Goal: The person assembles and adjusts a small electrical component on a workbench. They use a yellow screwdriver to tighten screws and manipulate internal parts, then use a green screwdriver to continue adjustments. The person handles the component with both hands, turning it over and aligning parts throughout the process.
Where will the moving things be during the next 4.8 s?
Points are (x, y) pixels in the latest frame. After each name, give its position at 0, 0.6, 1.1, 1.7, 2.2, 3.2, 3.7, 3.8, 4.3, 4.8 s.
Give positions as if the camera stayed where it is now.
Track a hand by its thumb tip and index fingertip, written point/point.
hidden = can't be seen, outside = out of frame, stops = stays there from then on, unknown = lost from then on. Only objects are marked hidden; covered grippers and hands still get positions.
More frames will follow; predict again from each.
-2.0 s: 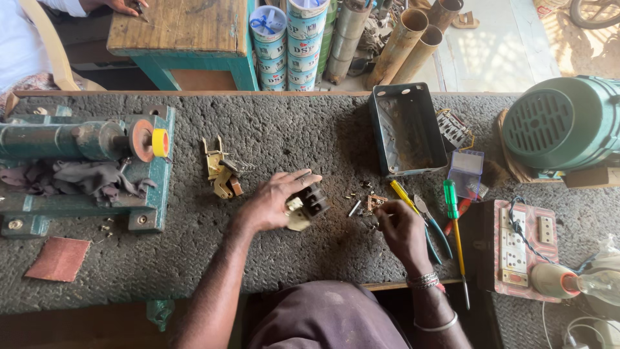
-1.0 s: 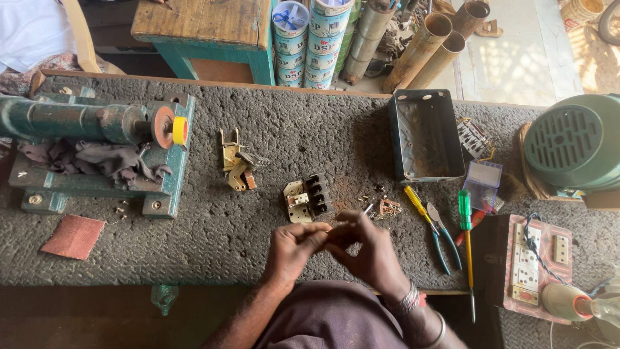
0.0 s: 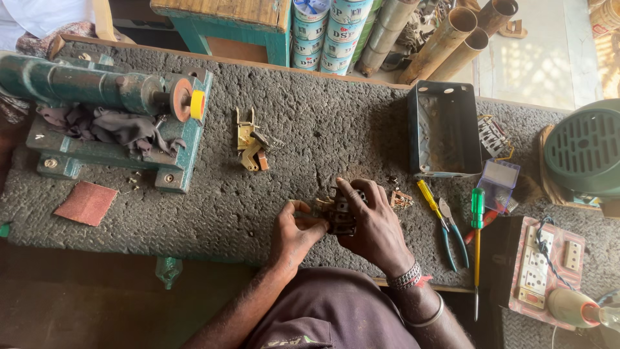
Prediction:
tiny screw: hidden hidden hidden hidden hidden hidden hidden hidden (394, 223) (353, 230)
right hand: (342, 235)/(341, 177) (339, 235)/(340, 179) (339, 233)/(340, 178) (338, 232)/(337, 178) (332, 238)/(327, 184) (333, 236)/(327, 194) (342, 240)/(350, 196) (367, 233)/(372, 205) (400, 224)/(398, 217) (361, 233)/(358, 230)

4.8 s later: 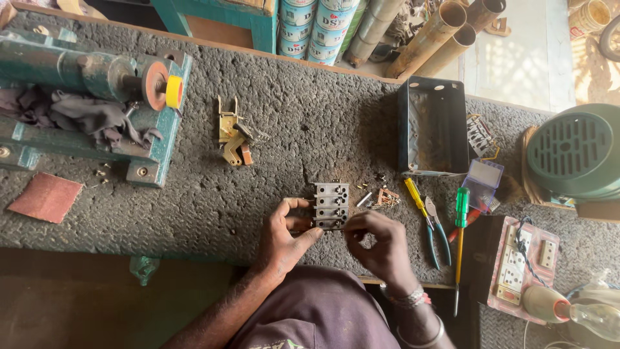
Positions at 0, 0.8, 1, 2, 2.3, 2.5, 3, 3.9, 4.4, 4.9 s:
black and grey terminal block with metal plate: (330, 206) (330, 201) (331, 202) (326, 203) (327, 202) (325, 203) (326, 202) (324, 201) (323, 202) (317, 203)
tiny screw: (342, 229) (317, 222) (325, 223) (367, 228) (356, 226) (348, 226) (328, 223) (312, 223) (322, 220) (316, 222)
left hand: (320, 230)/(308, 205) (322, 229)/(308, 206) (322, 230)/(310, 207) (316, 227)/(304, 204) (314, 227)/(304, 203) (314, 227)/(302, 203) (316, 227)/(304, 203) (318, 232)/(304, 209) (314, 230)/(304, 206) (308, 229)/(296, 207)
right hand: (349, 232)/(347, 229) (327, 231)/(322, 219) (332, 233)/(322, 220) (367, 218)/(366, 218) (357, 222)/(356, 227) (353, 218)/(354, 222) (334, 229)/(332, 221) (319, 228)/(319, 221) (326, 225)/(325, 217) (323, 227)/(320, 220)

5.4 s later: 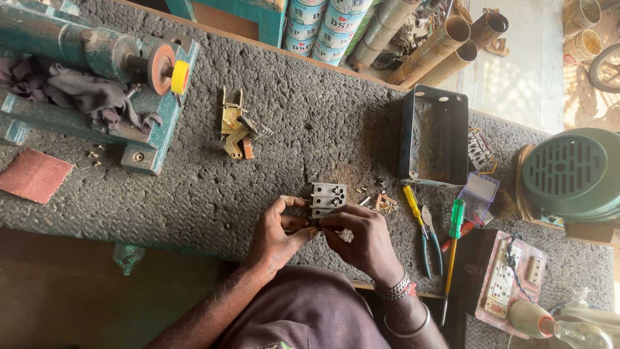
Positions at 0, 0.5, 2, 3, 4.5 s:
right hand: (324, 230)/(322, 221) (321, 228)/(319, 222) (327, 237)/(320, 223) (322, 242)/(315, 217) (329, 246)/(318, 220)

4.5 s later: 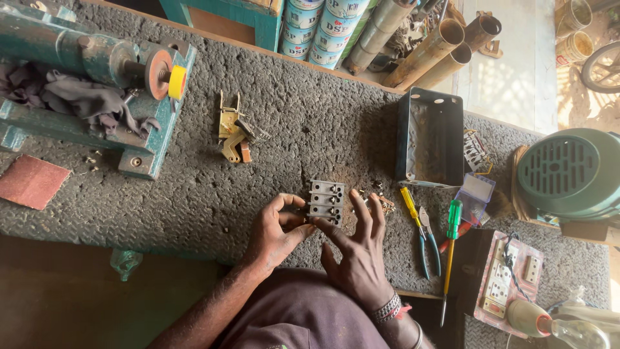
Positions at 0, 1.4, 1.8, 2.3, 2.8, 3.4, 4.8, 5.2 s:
small yellow screwdriver: (411, 206) (411, 206) (408, 198) (420, 205) (346, 224) (343, 223) (353, 224) (355, 222)
right hand: (327, 246)/(316, 221) (330, 219)/(328, 211) (409, 202)/(414, 191) (414, 206)/(443, 187) (341, 226)/(365, 212) (334, 223)/(362, 212) (337, 220)/(382, 218) (337, 218)/(384, 217)

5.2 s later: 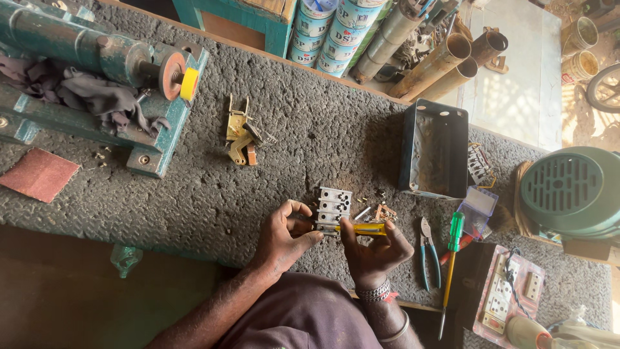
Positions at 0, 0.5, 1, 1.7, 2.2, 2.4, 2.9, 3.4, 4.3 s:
small yellow screwdriver: (361, 230) (340, 237) (331, 232) (333, 241) (337, 237) (334, 231) (337, 239) (338, 237) (335, 233)
left hand: (321, 234)/(311, 215) (317, 234)/(306, 216) (311, 233)/(297, 212) (312, 234)/(298, 214) (312, 235)/(299, 215) (312, 236)/(299, 216) (310, 233)/(293, 212) (310, 234)/(294, 216) (313, 233)/(298, 214)
right hand: (342, 226)/(390, 226) (330, 238)/(360, 228) (329, 241)/(353, 231) (329, 241)/(357, 236) (330, 239)/(344, 223) (331, 236)/(358, 229) (331, 235)/(341, 225) (330, 236)/(362, 227) (332, 237)/(359, 226)

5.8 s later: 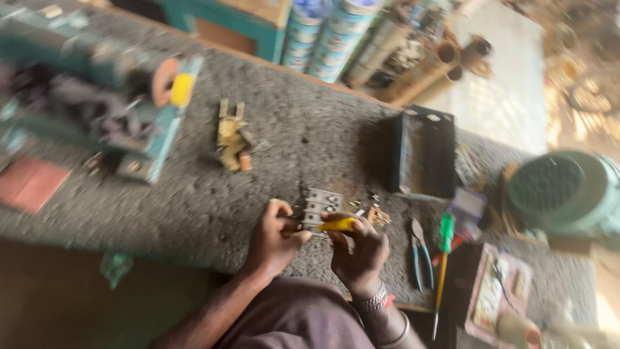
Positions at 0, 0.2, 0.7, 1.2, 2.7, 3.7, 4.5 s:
black and grey terminal block with metal plate: (321, 210) (312, 209) (249, 237) (330, 193) (320, 205) (311, 205) (302, 210)
small yellow screwdriver: (336, 225) (389, 213) (316, 216) (420, 233) (411, 217) stops
small brass contact piece: hidden hidden hidden hidden (373, 220) (324, 230) (322, 190)
left hand: (307, 234)/(291, 216) (298, 235)/(282, 209) (248, 259)/(229, 220) (343, 208)/(323, 167) (321, 194)/(313, 177) (323, 236)/(324, 218) (306, 200)/(292, 186)
right hand: (332, 230)/(348, 217) (378, 218)/(404, 199) (321, 231)/(317, 207) (413, 240)/(421, 221) (377, 224)/(379, 218) (334, 239)/(336, 233) (326, 192)/(324, 181)

